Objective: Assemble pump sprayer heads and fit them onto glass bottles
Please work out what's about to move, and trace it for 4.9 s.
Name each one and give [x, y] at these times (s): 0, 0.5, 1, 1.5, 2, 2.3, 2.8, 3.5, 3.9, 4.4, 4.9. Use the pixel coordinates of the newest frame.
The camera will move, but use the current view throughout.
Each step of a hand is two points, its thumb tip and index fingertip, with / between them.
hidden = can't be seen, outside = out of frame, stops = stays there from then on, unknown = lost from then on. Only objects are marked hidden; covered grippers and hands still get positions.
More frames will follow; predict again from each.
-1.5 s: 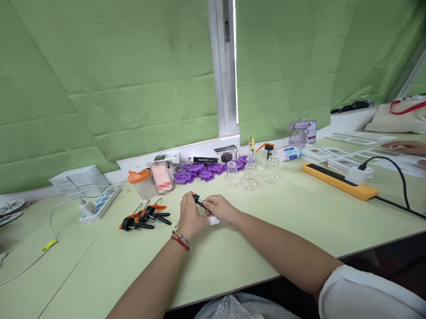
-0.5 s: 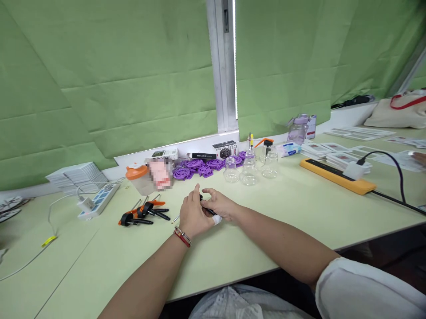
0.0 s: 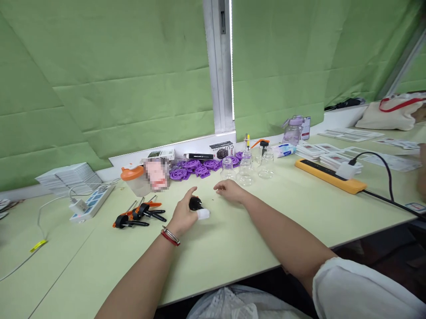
black and orange pump sprayer head: [195, 204] [196, 212] stops
left hand: [206, 210]/[198, 188] [193, 197]/[205, 202] [195, 197]/[206, 207] [196, 199]/[205, 207] [197, 201]/[202, 209] [197, 201]/[202, 209] [195, 199]/[201, 209] stops
right hand: [215, 192]/[212, 190] [214, 201]/[213, 202] [203, 201]/[202, 199] [198, 208]/[198, 206] [198, 211]/[198, 206] stops

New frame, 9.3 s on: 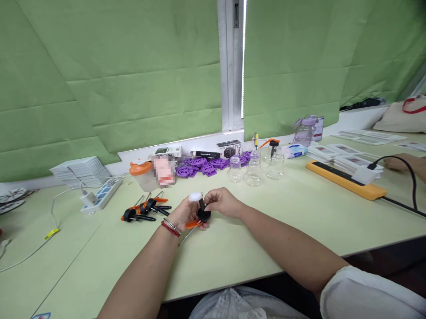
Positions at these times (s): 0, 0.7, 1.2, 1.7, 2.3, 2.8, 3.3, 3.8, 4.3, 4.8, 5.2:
black and orange pump sprayer head: [204, 214] [202, 210] [200, 201] [201, 199] [201, 200] [201, 201] [201, 199] [201, 198] [199, 195] [189, 198] [180, 204]
left hand: [202, 194]/[210, 208] [204, 197]/[207, 204] [213, 209]/[210, 195] [214, 209]/[208, 195] [215, 208]/[207, 198] [216, 209]/[208, 200] [215, 212]/[205, 191] [215, 212]/[204, 185] [199, 190]/[196, 185] [190, 192]/[184, 188] [173, 193]/[169, 191]
right hand: [204, 210]/[205, 205] [205, 207]/[205, 199] [208, 201]/[205, 195] [207, 202]/[208, 199] [207, 201]/[207, 200] [207, 202]/[206, 201] [206, 202]/[206, 196] [205, 203]/[203, 199] [211, 197]/[206, 196] [200, 204]/[195, 204] [184, 207]/[178, 207]

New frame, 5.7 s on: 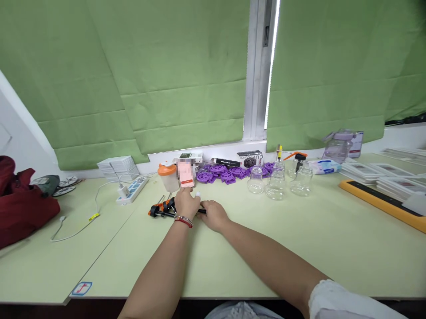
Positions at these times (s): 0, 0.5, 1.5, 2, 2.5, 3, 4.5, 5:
black and orange pump sprayer head: [200, 210] [188, 209] [230, 206] [232, 205] [232, 206] [232, 206] [234, 196] [212, 189]
bunch of black and orange sprayer heads: [163, 209] [174, 208] [228, 202] [228, 202] [227, 203] [225, 203] [243, 203] [243, 203]
clear glass bottle: [276, 185] [276, 185] [276, 185] [276, 185] [276, 185] [276, 185] [274, 180] [255, 186]
right hand: [200, 215]/[200, 208] [192, 225]/[190, 204] [237, 219]/[227, 200] [237, 218]/[228, 200] [237, 217]/[228, 199] [237, 216]/[230, 199] [267, 187]/[278, 172] [267, 197]/[259, 178]

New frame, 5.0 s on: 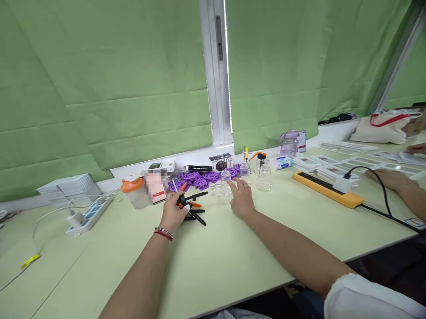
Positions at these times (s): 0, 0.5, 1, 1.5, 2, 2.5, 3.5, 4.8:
black and orange pump sprayer head: [182, 200] [190, 204] [197, 206] [193, 203] stops
clear glass bottle: [225, 190] [218, 196] [214, 201] [215, 199] [214, 196] [214, 199] stops
left hand: [188, 204]/[187, 193] [195, 209]/[194, 195] [203, 212]/[200, 198] [201, 210]/[198, 197] [201, 206]/[198, 193] [202, 209]/[199, 196] [201, 213]/[198, 198] [201, 212]/[197, 198]
right hand: [237, 198]/[228, 182] [232, 202]/[220, 187] [226, 206]/[215, 190] [225, 207]/[217, 188] [223, 204]/[222, 183] [225, 192]/[218, 186] [224, 196]/[218, 194] [224, 199]/[218, 187]

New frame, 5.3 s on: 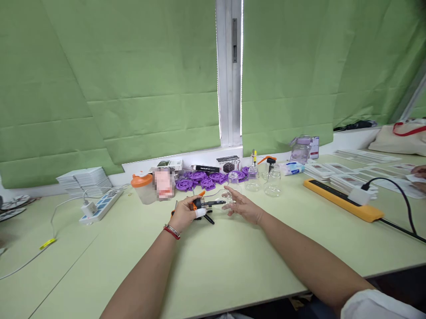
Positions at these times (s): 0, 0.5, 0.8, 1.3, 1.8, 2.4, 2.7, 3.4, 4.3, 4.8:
right hand: [229, 203]/[225, 187] [230, 202]/[225, 188] [232, 193]/[224, 197] [230, 195]/[222, 193] [229, 197]/[224, 189] [229, 197]/[223, 189] [229, 200]/[224, 188] [230, 195]/[223, 193] [228, 202]/[225, 187] [229, 202]/[225, 185]

